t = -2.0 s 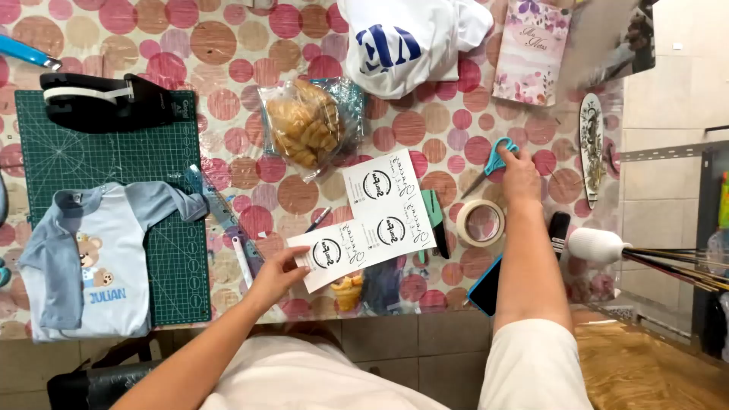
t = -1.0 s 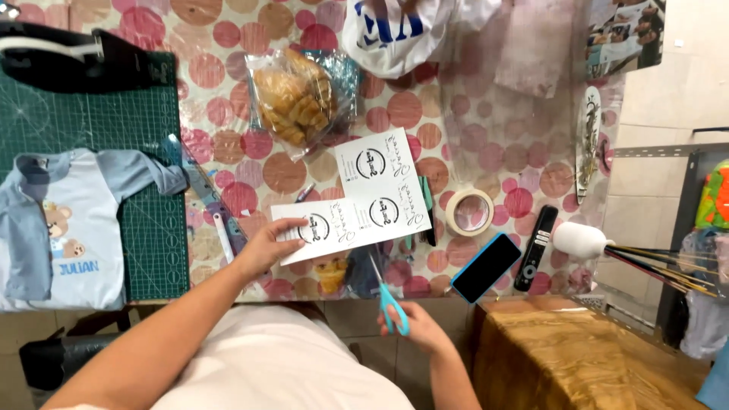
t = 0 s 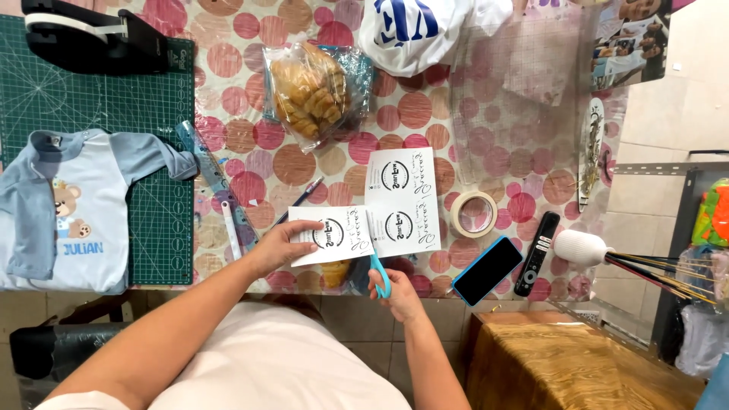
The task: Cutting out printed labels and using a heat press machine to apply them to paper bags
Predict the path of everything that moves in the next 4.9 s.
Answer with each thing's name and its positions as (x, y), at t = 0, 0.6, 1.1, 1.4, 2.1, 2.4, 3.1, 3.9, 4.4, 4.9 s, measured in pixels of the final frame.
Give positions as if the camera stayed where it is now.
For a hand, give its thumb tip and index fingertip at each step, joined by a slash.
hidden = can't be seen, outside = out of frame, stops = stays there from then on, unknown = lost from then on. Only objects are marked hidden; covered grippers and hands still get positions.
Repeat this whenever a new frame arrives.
turquoise-handled scissors: (377, 266) (374, 261) (440, 240) (482, 270) (359, 326) (344, 308) (343, 306) (345, 314) (350, 310) (361, 289)
white printed label: (329, 233) (324, 230) (276, 201) (257, 204) stops
white printed label: (399, 175) (399, 183) (399, 183) (381, 208) (319, 189) (307, 207) (303, 220) (310, 254) (315, 264) (322, 262)
white printed label: (403, 225) (402, 233) (402, 233) (418, 253) (399, 190) (396, 205) (396, 219) (398, 250) (394, 248) (391, 222)
left hand: (318, 252)/(323, 229) (312, 251)/(318, 224) (272, 209)/(275, 188) (356, 221)/(373, 215) (311, 228)/(324, 187) (296, 254)/(305, 199) (291, 269)/(298, 213) (295, 300)/(311, 246) (299, 307)/(316, 256) (305, 302)/(327, 253)
right hand: (368, 269)/(368, 284) (366, 267)/(368, 282) (433, 257)/(458, 244) (458, 260)/(491, 254) (346, 351)/(347, 347) (328, 332)/(326, 335) (325, 330)/(327, 336) (325, 314)/(324, 317) (321, 315)/(326, 291) (340, 304)/(337, 284)

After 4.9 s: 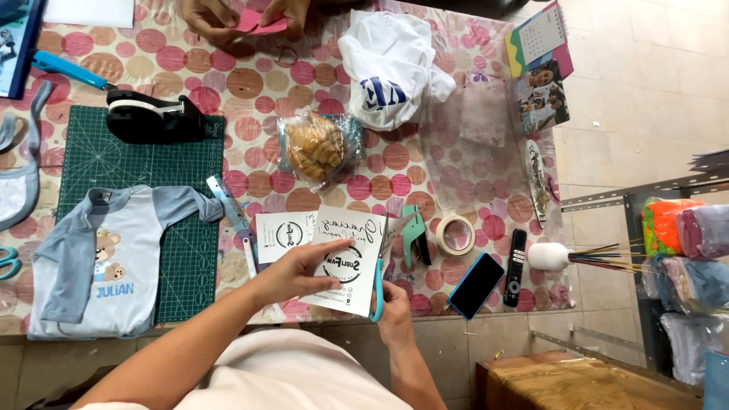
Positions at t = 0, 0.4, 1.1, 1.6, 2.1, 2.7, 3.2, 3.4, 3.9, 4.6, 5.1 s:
turquoise-handled scissors: (378, 280) (391, 245) (390, 217) (388, 208) hidden hidden hidden hidden hidden hidden hidden
white printed label: (344, 261) (359, 230) (306, 240) (225, 276) (68, 339) outside outside outside outside outside outside
white printed label: (394, 231) (388, 214) (379, 189) stops
left hand: (337, 285)/(350, 244) (360, 254)/(368, 214) (312, 255)/(311, 228) (224, 292)/(224, 274) (20, 369)/(34, 342) outside outside outside outside outside outside
right hand: (363, 291)/(357, 282) (375, 254)/(375, 265) (385, 238)/(391, 243) (392, 224)/(399, 218) (128, 290)/(113, 280) outside outside outside outside outside outside

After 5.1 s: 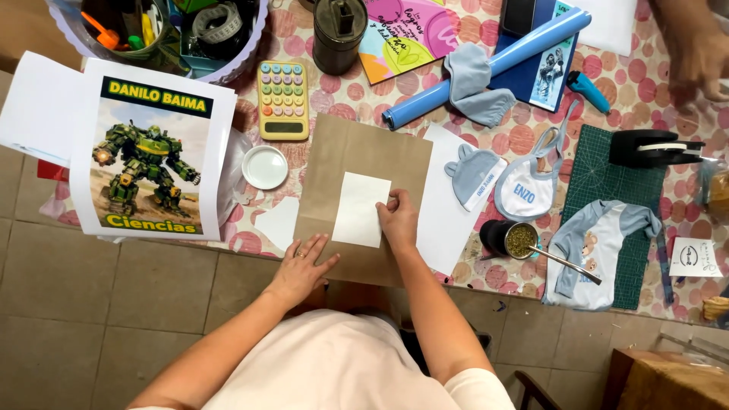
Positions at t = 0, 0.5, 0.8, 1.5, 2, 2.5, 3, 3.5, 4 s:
mate cup with metal straw: (513, 239) (513, 239) (513, 239) (521, 237) (513, 232) (567, 244) outside outside outside
left hand: (325, 282)/(339, 257) (330, 282)/(340, 257) (344, 286)/(350, 261) (507, 270)/(503, 233) (517, 252)/(501, 215) (562, 263)/(558, 224) outside outside outside
right hand: (379, 205)/(391, 196) (397, 228)/(407, 218) (459, 293)/(464, 285) (528, 250)/(534, 228) (524, 256)/(522, 238) (569, 284)/(566, 266) (583, 326)/(588, 313) (680, 339)/(690, 335) (688, 304)/(722, 312)

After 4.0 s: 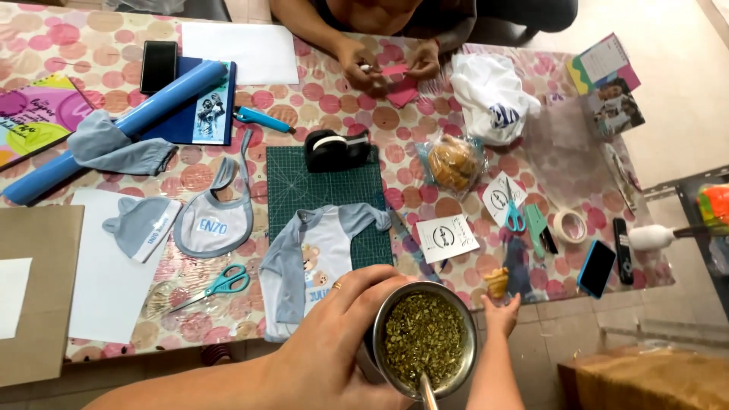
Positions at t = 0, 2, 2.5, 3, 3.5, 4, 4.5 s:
mate cup with metal straw: (423, 339) (28, 311) (121, 286) (182, 270) (184, 274) (184, 272) (186, 269)
piece of croissant: (497, 282) hidden hidden hidden (428, 304) (423, 292) (424, 291)
left hand: (416, 394)/(411, 278) (69, 343)/(21, 285) (143, 314)/(118, 265) (194, 294)/(183, 254) (190, 298)/(180, 255) (187, 307)/(165, 264) outside

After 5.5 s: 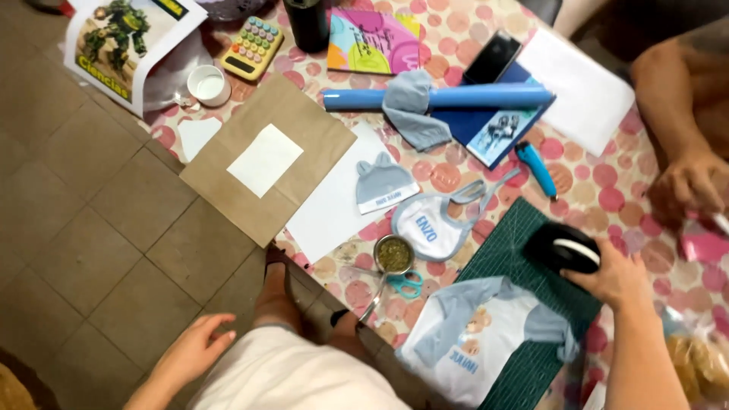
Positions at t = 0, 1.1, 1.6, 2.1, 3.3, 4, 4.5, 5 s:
black tape dispenser: (566, 251) (328, 150) (338, 156) (340, 160) (345, 115) (349, 84) (344, 81) (344, 81)
blue vinyl roll: (437, 98) (437, 98) (437, 98) (437, 98) (437, 98) (426, 81) (419, 78) (419, 78)
left hand: (231, 333)/(235, 320) (274, 169)/(290, 152) (318, 164)/(336, 158) (325, 171)/(344, 171) (320, 130)/(343, 94) (331, 98)/(352, 56) (238, 169)/(257, 158) (237, 176)/(259, 162)
right hand: (564, 273)/(588, 246) (318, 173)/(349, 143) (348, 185)/(363, 165) (372, 199)/(374, 205) (356, 182)/(366, 176) (311, 191)/(314, 187) (268, 184)/(293, 172) (269, 186)/(289, 174)

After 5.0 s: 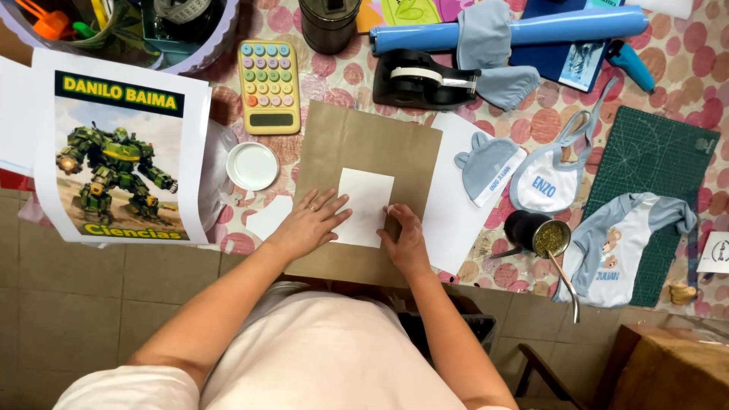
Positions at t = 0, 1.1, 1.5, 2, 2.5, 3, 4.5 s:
brown paper bags: (363, 196) (363, 196) (363, 196) (363, 196) (363, 196) (359, 202) (361, 216)
left hand: (335, 237)/(351, 213) (343, 232)/(352, 214) (349, 224)/(363, 205) (348, 225)/(365, 204) (350, 222)/(360, 201) (300, 216)/(292, 187) (304, 210)/(305, 193)
right hand: (377, 231)/(393, 210) (391, 204)/(389, 194) (372, 176)/(373, 176) (371, 176)/(372, 177) (382, 176)/(383, 168) (412, 231)/(428, 219) (435, 241)/(439, 230)

